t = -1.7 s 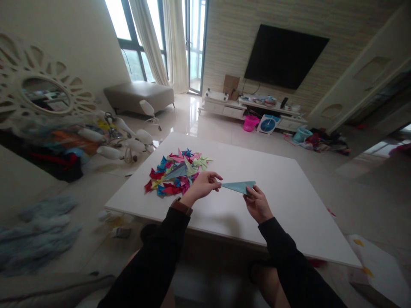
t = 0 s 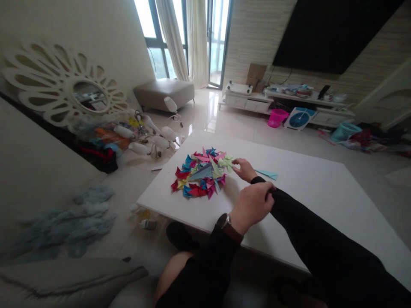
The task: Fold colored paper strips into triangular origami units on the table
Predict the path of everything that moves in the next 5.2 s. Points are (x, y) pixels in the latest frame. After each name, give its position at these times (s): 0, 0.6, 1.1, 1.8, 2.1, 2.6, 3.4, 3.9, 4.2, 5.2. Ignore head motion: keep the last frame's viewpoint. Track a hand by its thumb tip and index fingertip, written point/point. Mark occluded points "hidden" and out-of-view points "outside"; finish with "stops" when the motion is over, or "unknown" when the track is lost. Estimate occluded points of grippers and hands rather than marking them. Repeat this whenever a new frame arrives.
purple folded paper triangle: (203, 171) (232, 180) (271, 193) (289, 199) (287, 199) (285, 198) (281, 194) (287, 202) (283, 197) (282, 195)
left hand: (269, 195)/(276, 191) (253, 179)/(255, 171) (268, 187)/(263, 183) (292, 194)/(278, 188) (290, 193)/(276, 186) (288, 192)/(274, 186) (301, 202)/(290, 199) (303, 205)/(299, 206) (299, 200)/(292, 197) (296, 198)/(285, 195)

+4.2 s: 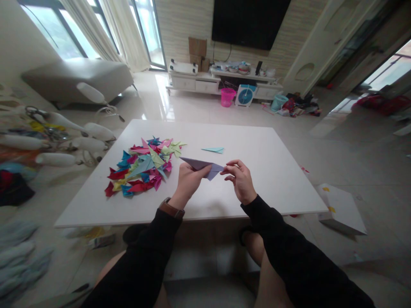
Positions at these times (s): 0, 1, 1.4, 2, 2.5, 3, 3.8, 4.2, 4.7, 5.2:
right hand: (227, 167)/(229, 165) (223, 170)/(225, 170) (222, 169)/(224, 172) (224, 169)/(226, 172) (225, 172)/(224, 172) stops

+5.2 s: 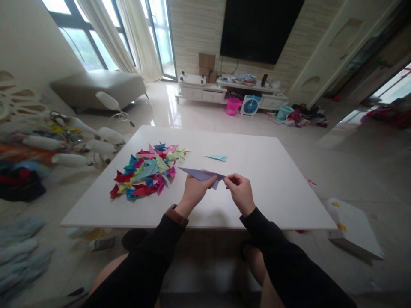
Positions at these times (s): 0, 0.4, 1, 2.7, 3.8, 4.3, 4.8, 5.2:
purple folded paper triangle: (205, 176) (202, 175) (212, 177) (219, 157) (216, 156) stops
light blue folded paper triangle: (148, 169) (148, 169) (148, 169) (148, 169) (148, 169) (146, 172) (174, 180) (208, 191)
left hand: (218, 178)/(215, 179) (215, 175)/(210, 174) (196, 169)/(195, 169) (203, 196)/(207, 190) (203, 187)/(206, 190) (189, 168)/(194, 167) (179, 168)/(185, 162) (209, 183)/(209, 188)
right hand: (224, 179)/(225, 183) (231, 173)/(228, 177) (225, 176)/(225, 179) (223, 156)/(226, 154) (198, 155)/(197, 153) (151, 169)/(151, 167) unknown

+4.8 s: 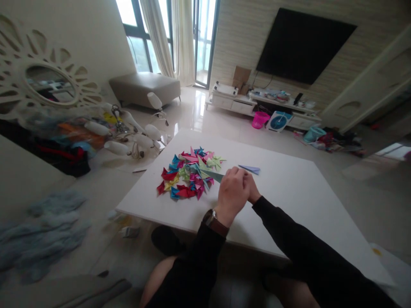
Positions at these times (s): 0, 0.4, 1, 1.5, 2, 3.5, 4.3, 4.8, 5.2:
light blue folded paper triangle: (222, 187) (265, 208) (279, 205) (282, 207) (283, 206) (285, 205) (286, 201) (287, 198) (288, 197)
left hand: (244, 180)/(249, 176) (268, 201)/(267, 206) (277, 200)/(277, 204) (284, 201)/(282, 204) (294, 204)/(284, 209) (285, 209)/(281, 201) (284, 202)/(279, 199) (281, 203)/(276, 201) (287, 204)/(278, 200)

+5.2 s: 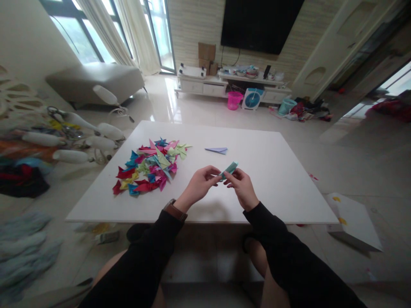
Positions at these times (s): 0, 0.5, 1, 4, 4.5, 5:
light blue folded paper triangle: (229, 170) (225, 169) (233, 166) (216, 150) stops
light blue folded paper triangle: (162, 161) (162, 161) (162, 161) (155, 164) (166, 169) (167, 145)
left hand: (225, 177)/(221, 175) (222, 174)/(220, 174) (214, 178)/(215, 173) unknown
right hand: (224, 172)/(226, 174) (230, 168)/(231, 172) (231, 166)/(236, 168) (144, 164)/(151, 158) (157, 164)/(159, 162) (166, 144)/(169, 146)

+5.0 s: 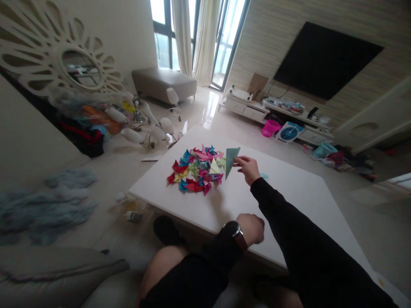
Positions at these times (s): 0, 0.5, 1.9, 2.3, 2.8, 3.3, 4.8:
light blue folded paper triangle: (231, 159) (283, 204) (285, 198) (281, 195) (279, 192) (281, 196) (281, 202)
right hand: (235, 159)/(234, 161) (287, 207)/(288, 209) (287, 205)/(287, 207) (287, 206)/(287, 208) (286, 207)/(288, 202) (287, 206)/(286, 205) (293, 207)/(293, 209)

